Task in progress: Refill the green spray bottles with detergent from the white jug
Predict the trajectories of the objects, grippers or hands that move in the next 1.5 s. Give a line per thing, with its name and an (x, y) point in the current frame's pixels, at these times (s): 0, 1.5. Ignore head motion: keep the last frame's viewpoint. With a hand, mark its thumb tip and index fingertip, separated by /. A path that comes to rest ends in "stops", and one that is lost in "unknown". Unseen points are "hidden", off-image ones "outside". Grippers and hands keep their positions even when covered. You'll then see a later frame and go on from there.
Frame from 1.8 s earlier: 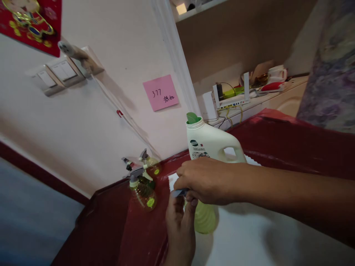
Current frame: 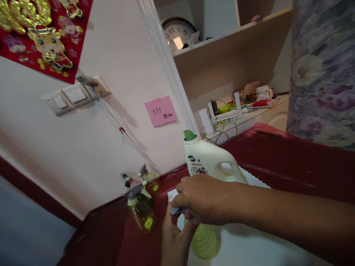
round spray bottle with blue-gray trigger head: (203, 236) (199, 230)
left hand: (199, 213)/(188, 203) (189, 214)/(189, 204)

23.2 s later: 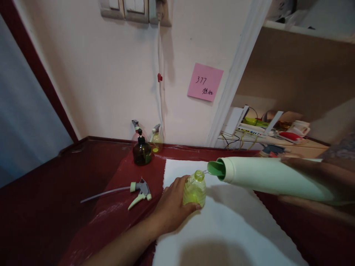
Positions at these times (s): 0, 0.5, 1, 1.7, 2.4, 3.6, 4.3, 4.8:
gray and pale green spray head with tube: (141, 189) (141, 189) (141, 189) (141, 189) (141, 189) (152, 111) (203, 116) (201, 130)
white detergent jug: hidden (274, 186) (255, 161) (221, 153) stops
left hand: (198, 206)/(191, 179) (197, 204)/(191, 180) (195, 201)/(189, 177) (192, 198)/(185, 174) (196, 198)/(189, 171) (169, 126)/(163, 117) (207, 124)/(199, 113) (212, 143)/(201, 130)

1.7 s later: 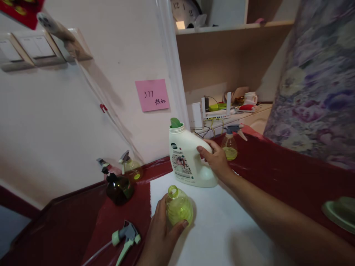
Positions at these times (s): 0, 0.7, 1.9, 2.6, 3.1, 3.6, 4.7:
green ribbed spray bottle: (179, 208) (178, 207) (179, 208) (178, 206) (178, 205) (180, 206) (180, 219)
gray and pale green spray head with tube: (128, 235) (128, 235) (50, 186) (124, 156) (137, 165) (166, 194) (172, 194)
left hand: (182, 219)/(170, 194) (184, 219)/(171, 190) (98, 179)/(97, 167) (141, 155)/(133, 145) (159, 167)/(147, 157) (173, 197)/(169, 184) (176, 192)/(176, 182)
right hand: (198, 146)/(199, 141) (177, 222)/(173, 190) (176, 222)/(175, 189) (176, 222)/(174, 190) (175, 223)/(174, 190) (178, 222)/(174, 190) (177, 185)/(158, 188)

